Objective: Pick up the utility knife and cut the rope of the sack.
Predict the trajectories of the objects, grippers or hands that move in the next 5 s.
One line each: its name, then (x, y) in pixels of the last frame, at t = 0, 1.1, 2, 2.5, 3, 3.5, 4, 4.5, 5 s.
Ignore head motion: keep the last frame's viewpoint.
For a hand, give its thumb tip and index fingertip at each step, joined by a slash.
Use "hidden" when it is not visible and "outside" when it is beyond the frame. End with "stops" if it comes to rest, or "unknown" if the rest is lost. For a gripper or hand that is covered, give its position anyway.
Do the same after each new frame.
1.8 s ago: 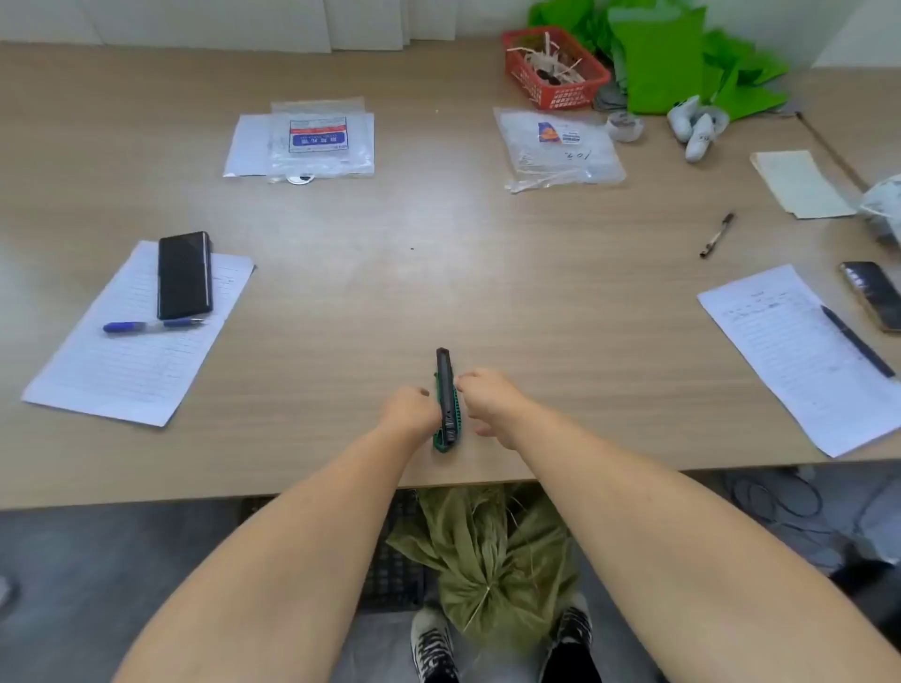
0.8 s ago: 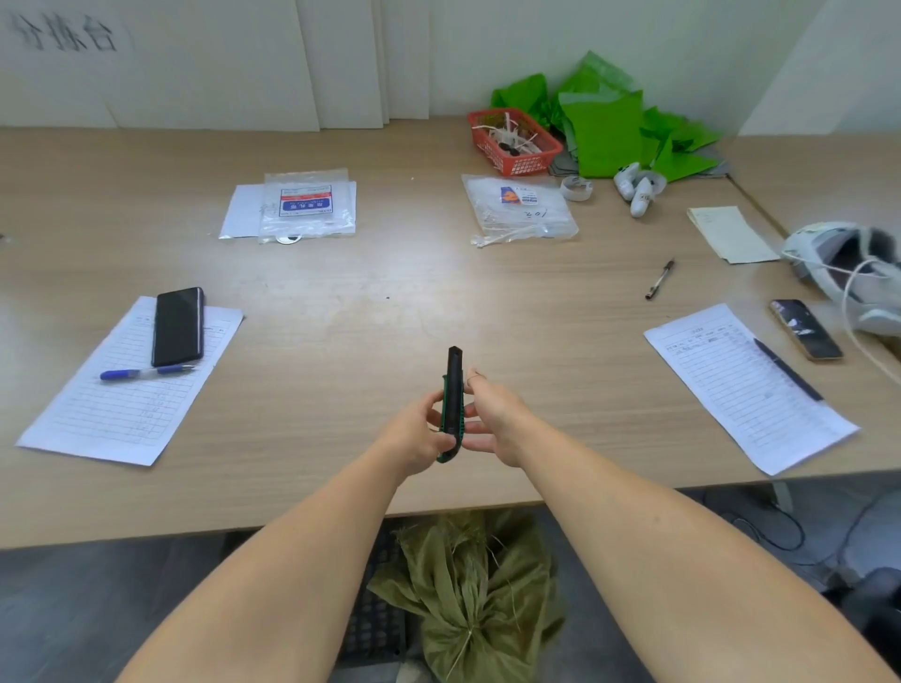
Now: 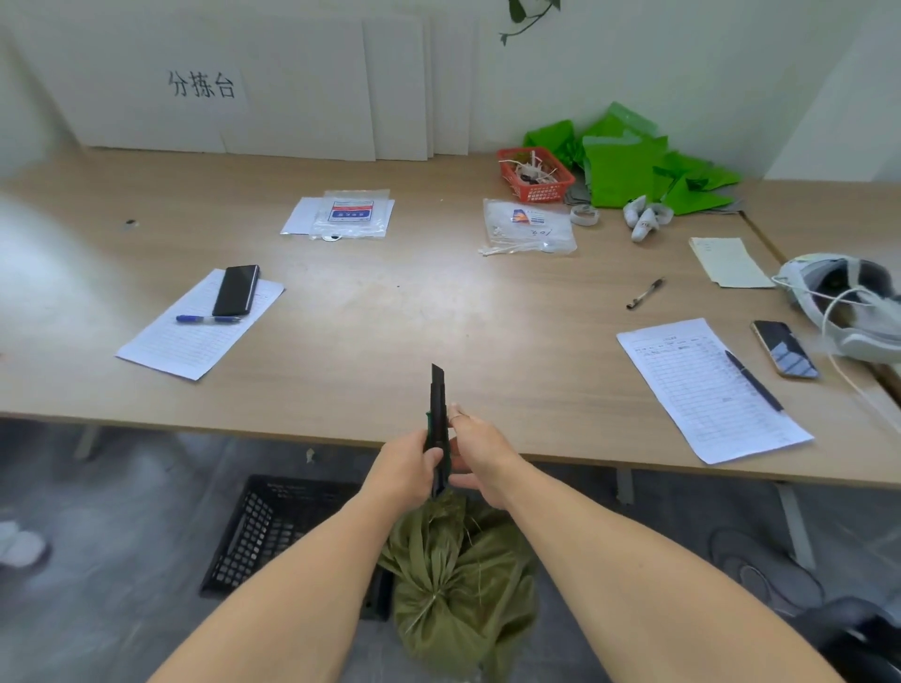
black and green utility knife: (438, 427) (390, 585) (413, 590) (413, 582) (415, 593) (420, 579) (416, 572) (414, 578) (417, 590)
olive green woven sack: (459, 589) (459, 589) (455, 601) (452, 602) (451, 599) (451, 601) (449, 613) (448, 608) (452, 604)
white zip tie: hidden hidden hidden (433, 564) (452, 570) (444, 583) (435, 606) (436, 614) (437, 623)
left hand: (437, 443)/(439, 442) (393, 602)/(389, 594) (416, 596)/(407, 604) (415, 589)/(412, 595) (416, 597)/(410, 606) (423, 582)/(423, 557) (419, 575)/(416, 550) (416, 582)/(418, 558) (416, 592)/(424, 568)
right hand: (456, 407)/(431, 418) (418, 614)/(413, 612) (422, 613)/(432, 566) (439, 566)/(443, 554) (452, 561)/(451, 562) (440, 564)/(444, 563) (444, 563)/(447, 568) (432, 565)/(443, 556) (445, 552)/(447, 542)

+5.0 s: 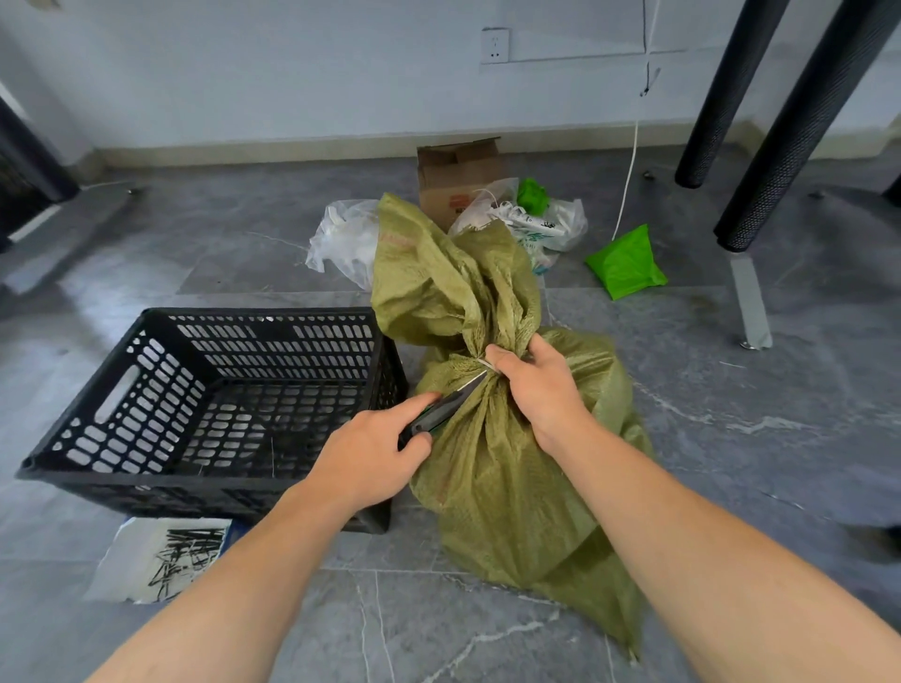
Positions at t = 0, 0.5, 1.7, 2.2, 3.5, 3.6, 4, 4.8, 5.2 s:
black and green utility knife: (429, 418) (429, 396) (427, 394) (428, 391) (455, 384) (456, 382) (470, 386) (465, 371) (438, 361)
white zip tie: (487, 365) (487, 365) (487, 365) (487, 365) (487, 365) (487, 365) (487, 365) (511, 317) (497, 312)
left hand: (427, 424)/(443, 381) (416, 416)/(439, 376) (420, 406)/(439, 362) (431, 394)/(417, 377) (460, 392)/(451, 381) (466, 389)/(457, 381) (480, 389)/(471, 387) (474, 365)/(473, 372) (451, 362)/(452, 362)
right hand: (484, 351)/(486, 336) (491, 341)/(489, 333) (482, 333)/(481, 330) (493, 336)/(492, 345) (506, 343)/(499, 337) (508, 340)/(497, 339) (501, 337)/(495, 331) (516, 336)/(506, 336) (481, 303)/(488, 317)

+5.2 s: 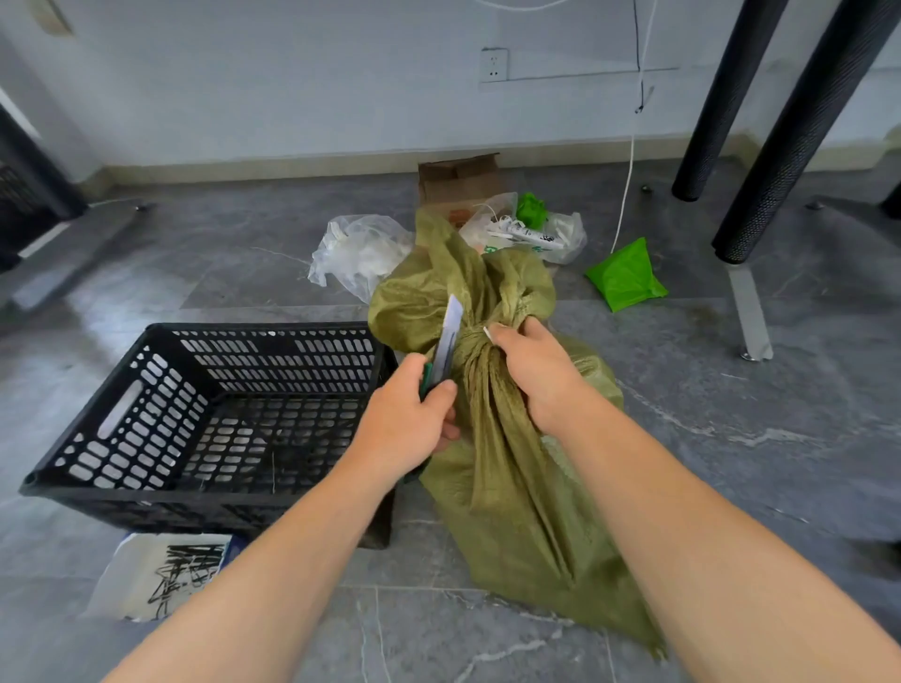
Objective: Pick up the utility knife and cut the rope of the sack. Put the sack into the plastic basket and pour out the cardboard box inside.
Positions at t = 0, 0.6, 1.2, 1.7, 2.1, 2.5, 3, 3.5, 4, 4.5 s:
black and green utility knife: (436, 376) (433, 375) (432, 398) (423, 402) (418, 396) (425, 377) (358, 369) (116, 444) outside (36, 588)
white zip tie: (489, 332) (516, 360) (548, 295) (515, 288) (497, 291) (499, 291) (407, 302) (74, 425) (60, 560) (83, 581)
left hand: (449, 377)/(450, 377) (448, 386)/(445, 383) (443, 391)/(455, 387) (430, 415)/(453, 377) (421, 406)/(440, 376) (433, 386)/(443, 340) (388, 373)/(385, 348) (181, 435)/(181, 427) (51, 564)/(35, 560) (83, 573)/(75, 572)
right hand: (479, 319)/(486, 332) (518, 364)/(513, 331) (554, 298)/(537, 292) (526, 294)/(512, 290) (507, 296)/(497, 293) (510, 305)/(501, 300) (447, 318)/(435, 312) (194, 412)/(182, 416) (138, 557)/(133, 568) (160, 561)/(145, 566)

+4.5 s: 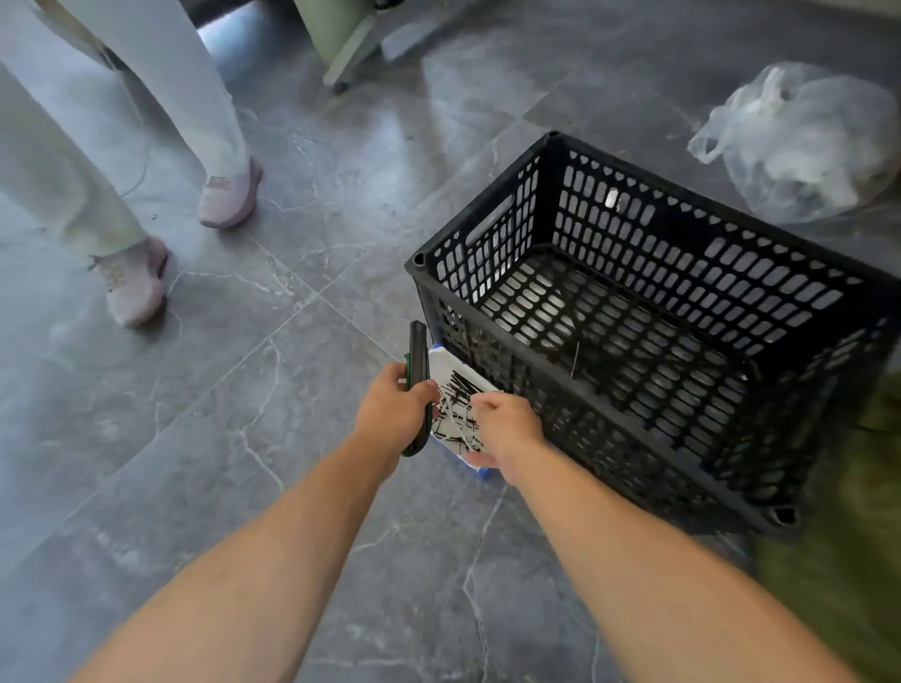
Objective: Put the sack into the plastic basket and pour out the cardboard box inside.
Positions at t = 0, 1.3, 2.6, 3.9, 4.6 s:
black and green utility knife: (418, 387) outside (639, 605) (691, 671) (691, 671)
olive green woven sack: (852, 563) (852, 563) (852, 563) (852, 563) outside
left hand: (435, 384)/(427, 377) (816, 401)/(839, 382) (625, 604)/(626, 595) outside outside
right hand: (480, 406)/(464, 400) (891, 422)/(837, 388) (652, 616)/(624, 594) outside outside

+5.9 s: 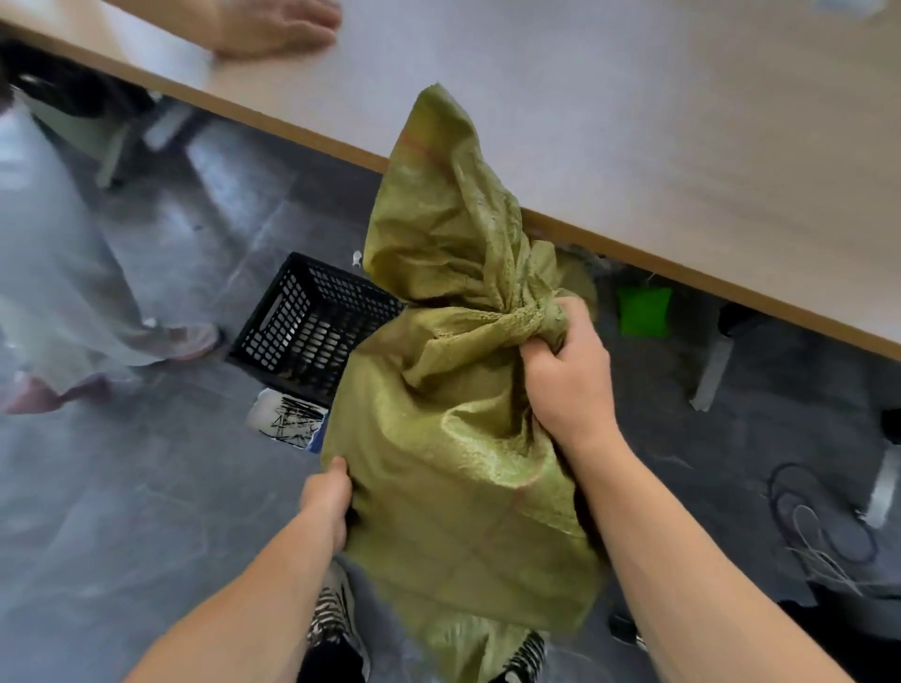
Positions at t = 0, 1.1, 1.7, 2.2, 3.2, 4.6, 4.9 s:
olive green woven sack: (465, 423) (289, 388) (302, 376) (326, 366) (332, 359) (271, 272) (275, 267)
left hand: (335, 452)/(341, 477) (172, 393)/(170, 417) (220, 339)/(213, 362) (278, 286)/(276, 282) (231, 307)/(235, 310) (19, 136)/(47, 130) (40, 125)/(62, 115)
right hand: (528, 334)/(523, 319) (286, 322)/(311, 299) (320, 284)/(335, 268) (359, 362)/(389, 347) (408, 360)/(414, 360) (459, 196)/(452, 201) (486, 199)/(467, 213)

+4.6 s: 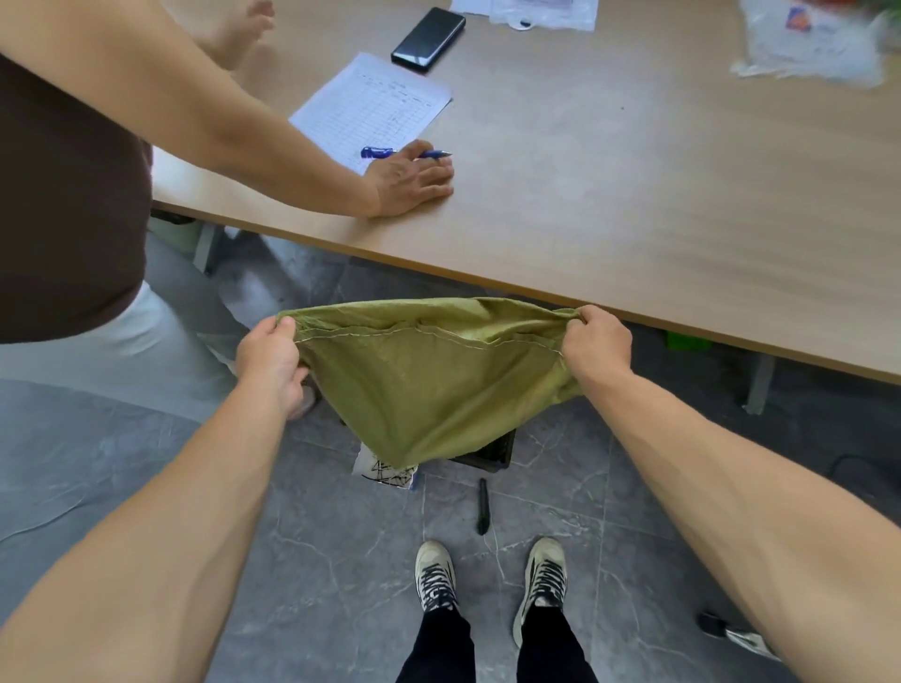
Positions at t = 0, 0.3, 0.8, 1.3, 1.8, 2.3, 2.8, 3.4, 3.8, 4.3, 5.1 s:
olive green woven sack: (429, 373) (434, 369) (444, 364) (441, 355) (440, 347) (444, 346) (439, 350) (443, 341) (445, 335) (443, 324) (439, 314)
left hand: (288, 320)/(299, 309) (302, 311)/(318, 304) (316, 308)/(331, 304) (307, 298)/(324, 296) (302, 289)/(323, 292) (303, 279)/(320, 290) (288, 282)/(301, 294) (286, 267)/(306, 271) (295, 256)/(306, 269) (287, 232)/(300, 245) (268, 210)/(286, 222)
right hand: (586, 319)/(573, 316) (606, 320)/(588, 326) (598, 322)/(582, 329) (596, 311)/(580, 327) (595, 310)/(580, 323) (611, 315)/(589, 324) (599, 345)/(583, 358) (612, 313)/(602, 327) (614, 302)/(599, 315) (611, 282)/(590, 293) (630, 256)/(613, 268)

